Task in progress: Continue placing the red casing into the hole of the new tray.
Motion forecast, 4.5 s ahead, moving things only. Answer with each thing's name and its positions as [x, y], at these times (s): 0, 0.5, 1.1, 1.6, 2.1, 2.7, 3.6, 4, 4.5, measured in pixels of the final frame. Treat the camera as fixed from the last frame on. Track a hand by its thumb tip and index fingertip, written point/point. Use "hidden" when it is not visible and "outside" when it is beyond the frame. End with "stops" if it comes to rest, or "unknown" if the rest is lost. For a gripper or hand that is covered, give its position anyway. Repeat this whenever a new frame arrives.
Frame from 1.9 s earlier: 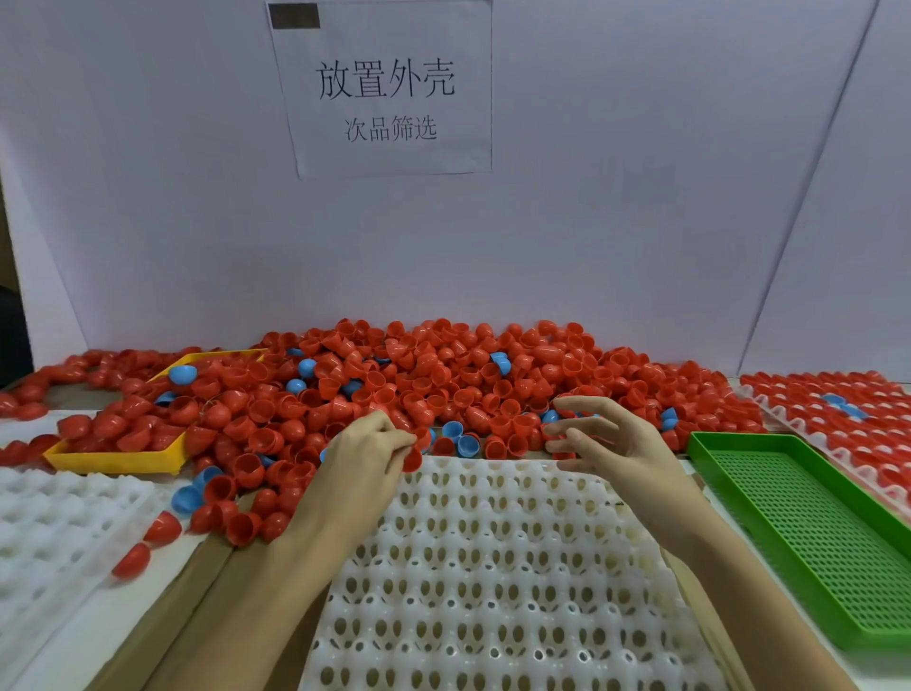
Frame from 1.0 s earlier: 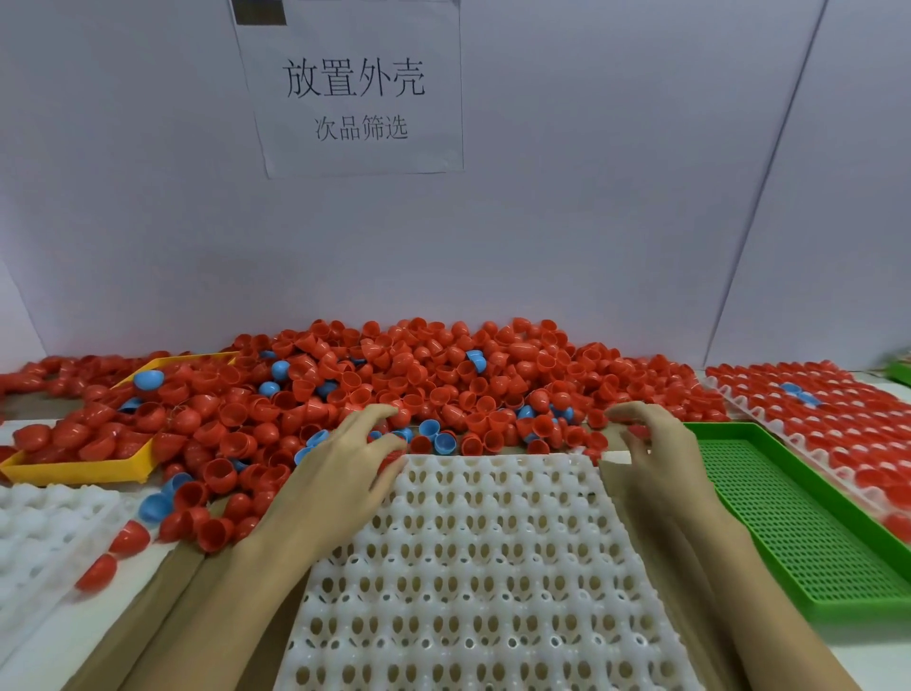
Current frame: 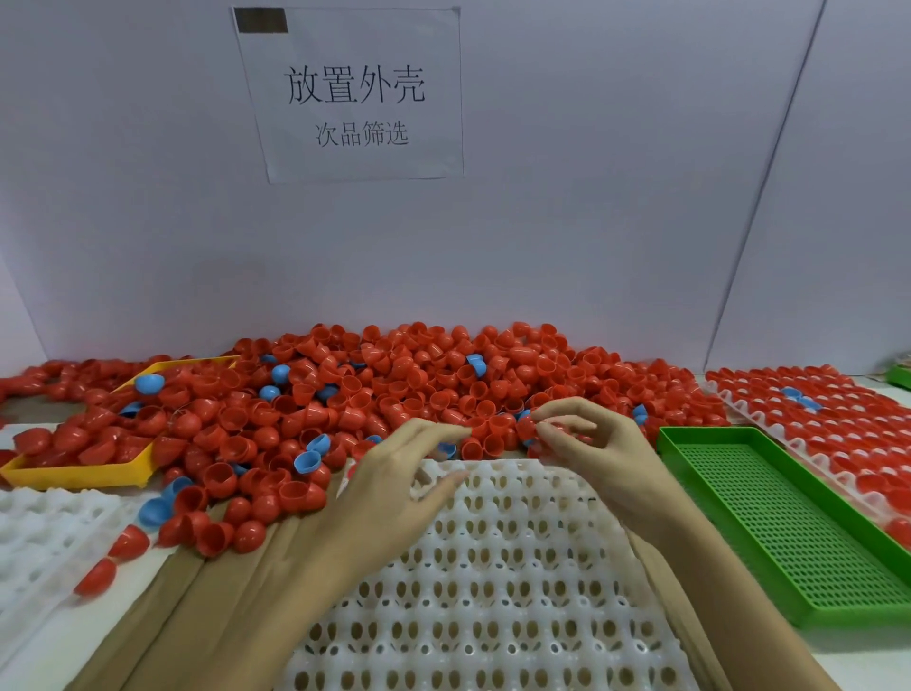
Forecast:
red casing half: [542, 445] [471, 471] hidden hidden hidden hidden hidden hidden hidden
red casing half: [545, 450] [505, 482] [490, 484] [477, 485] hidden hidden hidden hidden hidden
blue hinged casing: [312, 453] [312, 453] [312, 453] [312, 453] [312, 453] [347, 438] [480, 451] [474, 447] [465, 465]
left hand: [467, 468]/[474, 429] [473, 452]/[465, 452] [246, 390]/[206, 355] [501, 512]/[502, 466] [259, 408]/[218, 355] [341, 437]/[348, 425] [482, 475]/[481, 447] [456, 434]/[485, 451] [455, 465]/[485, 445]
right hand: [539, 428]/[532, 417] [491, 445]/[476, 457] [481, 469]/[500, 469] [472, 475]/[475, 494] [520, 431]/[494, 451] [518, 438]/[496, 455] [498, 453]/[490, 431] [493, 462]/[485, 434] [486, 470]/[482, 458]

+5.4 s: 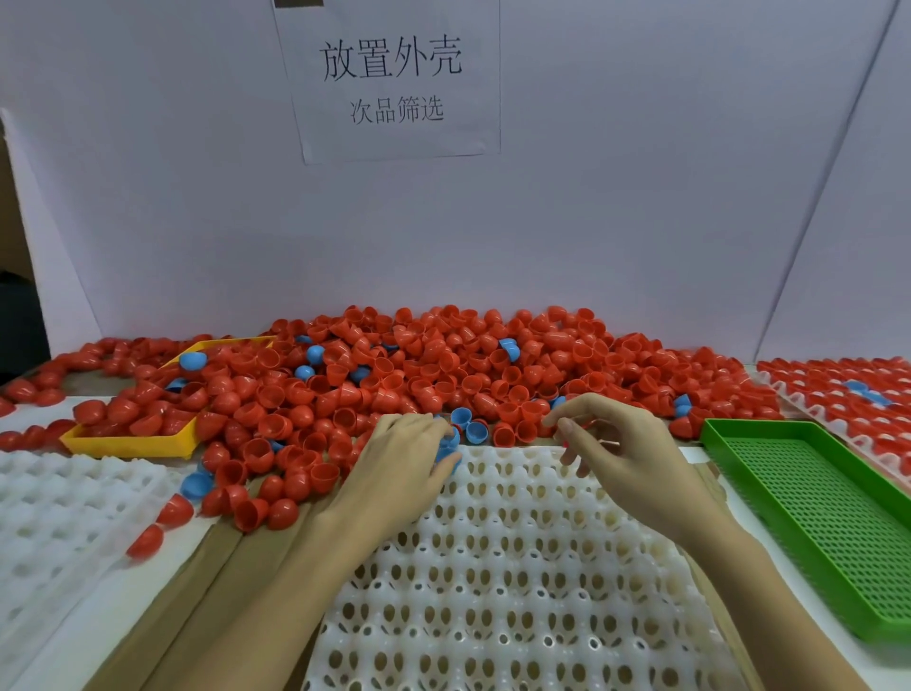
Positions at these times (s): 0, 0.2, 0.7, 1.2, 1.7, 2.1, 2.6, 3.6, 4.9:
red hinged casing: hidden hidden hidden [368, 408] [528, 439] [518, 436] [504, 442] [518, 450] [485, 444]
left hand: [458, 442]/[456, 422] [460, 448]/[464, 423] [367, 420]/[402, 377] [379, 412]/[384, 407] [507, 479]/[520, 472] [524, 459]/[521, 393] [504, 427]/[512, 415] [490, 448]/[506, 430] [484, 436]/[489, 420]
right hand: [566, 425]/[549, 427] [579, 420]/[563, 423] [596, 427]/[580, 429] [598, 427]/[576, 430] [534, 441]/[519, 403] [550, 422]/[540, 385] [576, 414]/[564, 385] [530, 447]/[529, 461] [561, 418]/[545, 437]

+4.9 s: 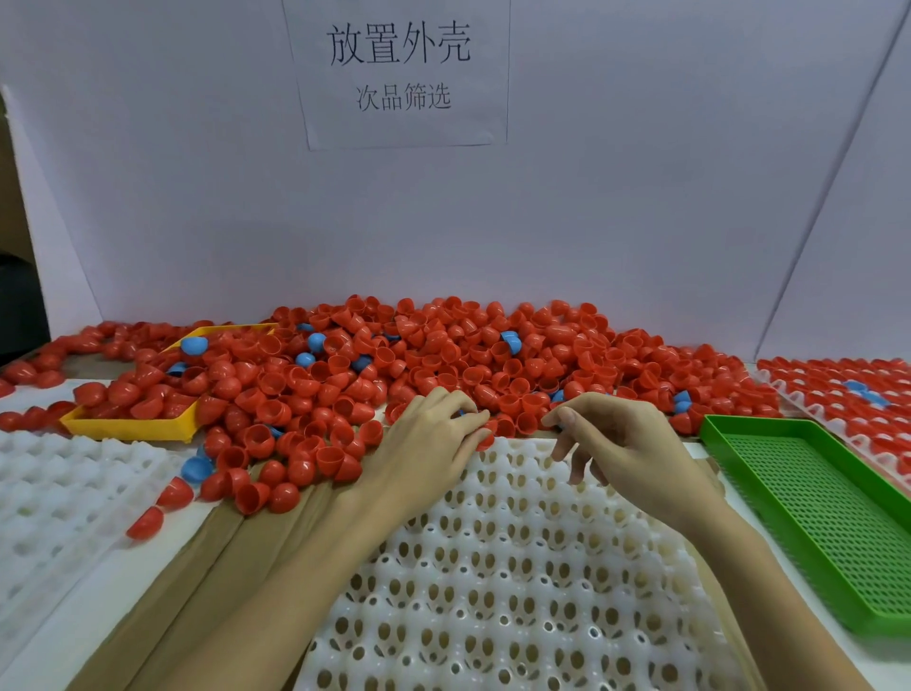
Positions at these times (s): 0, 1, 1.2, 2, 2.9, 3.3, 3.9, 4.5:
red hinged casing: hidden hidden [374, 436] [500, 429] [547, 435] [529, 439] [517, 443] [514, 440]
left hand: [485, 427]/[490, 410] [384, 418]/[380, 389] [376, 435]/[379, 420] [497, 442]/[507, 435] [421, 453]/[416, 439] [421, 439]/[416, 431] [424, 433]/[442, 418] [445, 473]/[460, 477]
right hand: [563, 410]/[547, 428] [580, 410]/[564, 430] [581, 415]/[565, 433] [521, 445]/[511, 422] [553, 438]/[540, 418] [538, 453]/[519, 416] [524, 468]/[504, 421] [536, 462]/[504, 450]

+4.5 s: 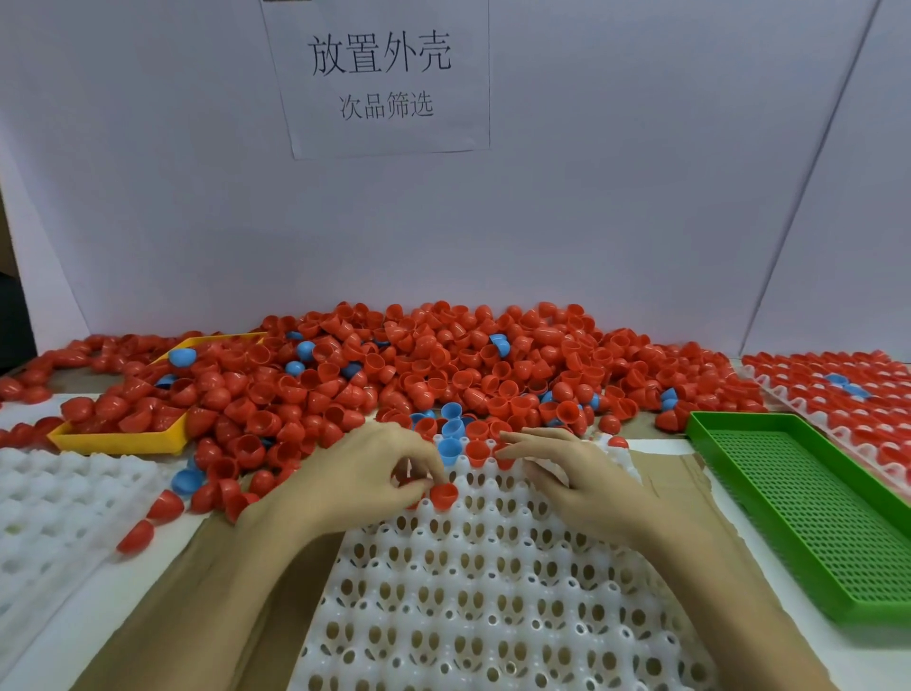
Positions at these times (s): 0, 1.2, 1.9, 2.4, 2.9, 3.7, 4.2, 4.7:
red hinged casing: [428, 493] [490, 446] [530, 445] stops
red hinged casing: hidden hidden hidden hidden [337, 398] [435, 399] [506, 442] [577, 436]
left hand: [434, 477]/[449, 480] [499, 456]/[497, 431] [422, 415]/[441, 411] [354, 420]/[369, 395] [346, 438]/[358, 408] [431, 391]/[449, 377] [516, 463]/[499, 396] [386, 403]/[389, 396]
right hand: [524, 463]/[492, 452] [507, 468]/[494, 432] [535, 450]/[522, 429] [547, 432]/[539, 436] [568, 419]/[556, 427] [546, 417]/[529, 399] [514, 450]/[518, 439] [586, 437]/[578, 429]

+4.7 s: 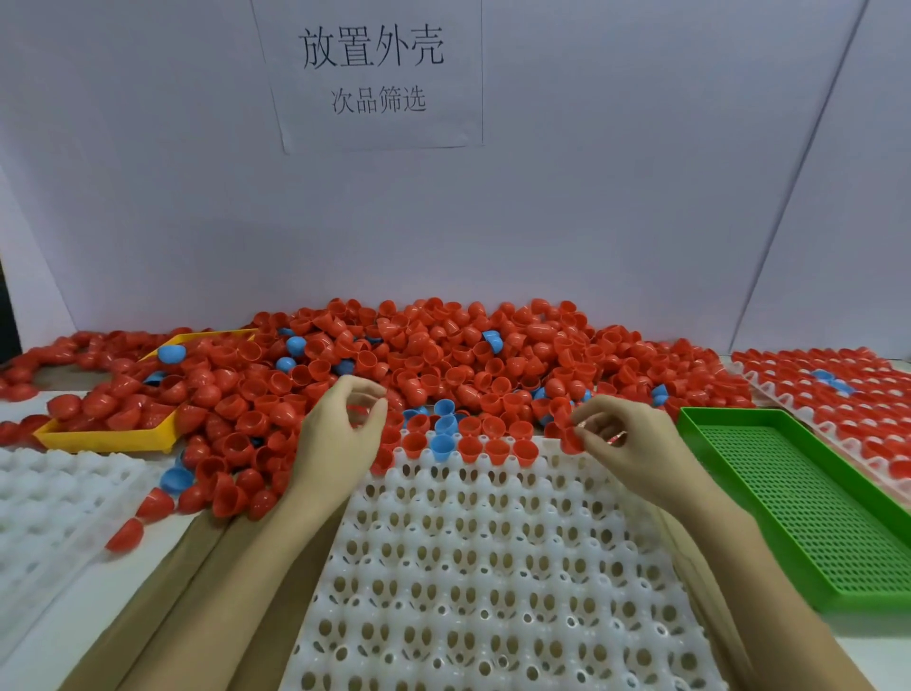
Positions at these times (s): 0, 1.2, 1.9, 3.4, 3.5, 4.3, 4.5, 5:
red hinged casing: [569, 432] [551, 443] stops
red hinged casing: hidden [602, 420] [574, 421] [577, 444] stops
left hand: [379, 400]/[382, 392] [394, 410]/[391, 410] [395, 410]/[390, 414] [340, 434]/[345, 404] [338, 430]/[339, 406] [339, 422]/[336, 389] [328, 433]/[322, 407] [347, 440]/[325, 405]
right hand: [578, 433]/[570, 425] [622, 441]/[601, 438] [601, 445]/[558, 430] [579, 431]/[559, 421] [569, 439]/[555, 426] [593, 407]/[574, 399] stops

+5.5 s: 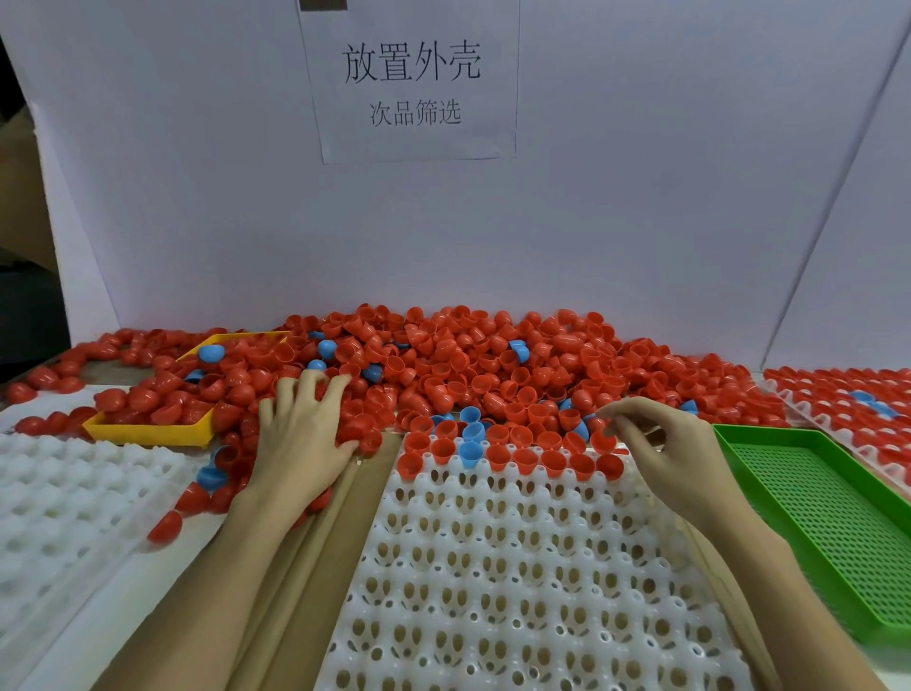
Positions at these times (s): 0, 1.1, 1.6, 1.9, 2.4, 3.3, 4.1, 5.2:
red hinged casing: [330, 389] [526, 428] [517, 443] [518, 453] [651, 459] [636, 460] stops
red hinged casing: hidden hidden hidden hidden hidden hidden [365, 420] [437, 480]
left hand: [358, 438]/[342, 378] [505, 429]/[497, 421] [506, 446]/[505, 441] [514, 452]/[519, 438] [424, 403]/[433, 405] [372, 438]/[373, 426] [371, 411]/[376, 406] [406, 442]/[415, 439]
right hand: [620, 421]/[597, 415] [544, 437]/[517, 435] [536, 444]/[532, 432] [522, 461]/[527, 439] [650, 458]/[644, 451] [616, 444]/[602, 433] [627, 426]/[610, 420] [630, 426]/[613, 421]

